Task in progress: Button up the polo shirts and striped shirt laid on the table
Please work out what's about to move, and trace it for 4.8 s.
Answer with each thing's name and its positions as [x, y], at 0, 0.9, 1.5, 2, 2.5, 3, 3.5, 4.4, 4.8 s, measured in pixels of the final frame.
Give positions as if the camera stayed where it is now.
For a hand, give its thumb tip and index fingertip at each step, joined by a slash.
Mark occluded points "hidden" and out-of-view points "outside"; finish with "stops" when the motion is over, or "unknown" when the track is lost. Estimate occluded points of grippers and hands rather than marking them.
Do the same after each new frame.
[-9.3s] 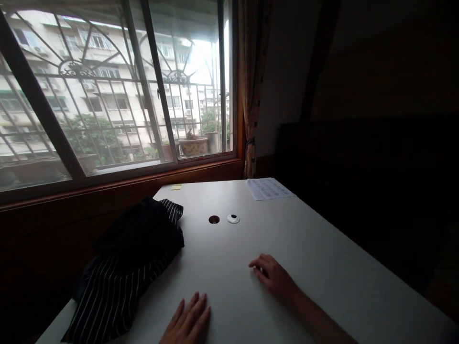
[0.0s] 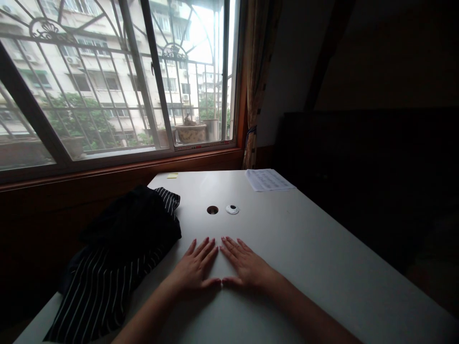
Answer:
black polo shirt: [131, 223] [131, 223] [131, 223] [131, 223] [131, 223] [131, 223] [131, 223] [148, 221] [206, 255]

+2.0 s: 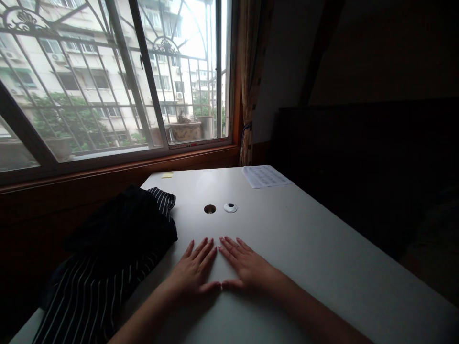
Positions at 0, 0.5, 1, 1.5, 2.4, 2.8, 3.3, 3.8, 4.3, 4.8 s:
black polo shirt: [123, 226] [123, 226] [123, 226] [123, 226] [140, 224] [204, 258] [226, 251] [243, 239] [232, 244] [229, 247]

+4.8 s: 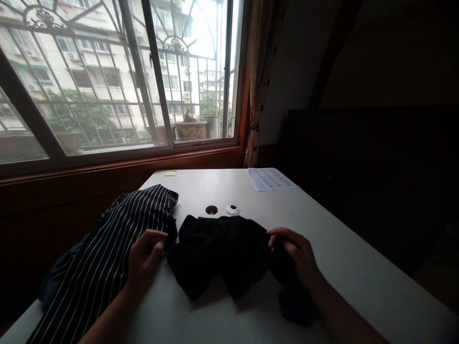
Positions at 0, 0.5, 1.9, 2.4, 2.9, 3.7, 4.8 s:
black polo shirt: [229, 251] [238, 255] [234, 278] [238, 274] [240, 277] [244, 267] [249, 246]
left hand: [165, 240]/[167, 237] [202, 271]/[204, 258] [212, 277]/[225, 273] [177, 244]/[187, 237] [191, 251]/[200, 239] [189, 249]/[197, 231] [164, 245]/[171, 250]
right hand: [282, 241]/[269, 235] [273, 230]/[268, 225] unknown

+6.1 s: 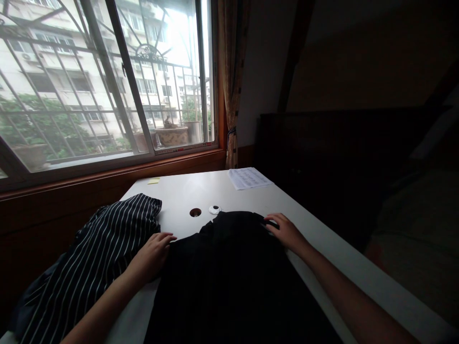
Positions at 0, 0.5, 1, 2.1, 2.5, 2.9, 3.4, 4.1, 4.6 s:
black polo shirt: [231, 282] [229, 276] [243, 279] [218, 263] stops
left hand: [169, 245]/[179, 240] [163, 253]/[169, 251] [174, 300]/[168, 315] [172, 220]/[170, 227] [166, 222]/[168, 223] [187, 243]/[188, 243] [190, 224]/[196, 218] [200, 217]/[202, 214] [200, 234]/[204, 222]
right hand: [269, 225]/[265, 221] [271, 218]/[271, 217] [298, 232]/[301, 233] [248, 204]/[247, 205] [239, 220]/[236, 210] [246, 231]/[247, 230] [229, 227]/[224, 220] [211, 222]/[207, 213] [223, 234]/[218, 223]

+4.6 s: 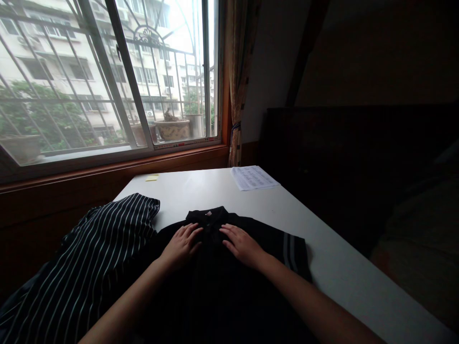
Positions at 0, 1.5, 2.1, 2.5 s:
black polo shirt: [219, 281] [234, 287] [229, 287] [230, 286]
left hand: [200, 242]/[204, 228] [200, 291]/[205, 264] [205, 265]/[214, 250] [216, 257]/[224, 241]
right hand: [225, 243]/[220, 231] [282, 265]/[274, 244] [233, 233]/[227, 230] [232, 232]/[231, 230]

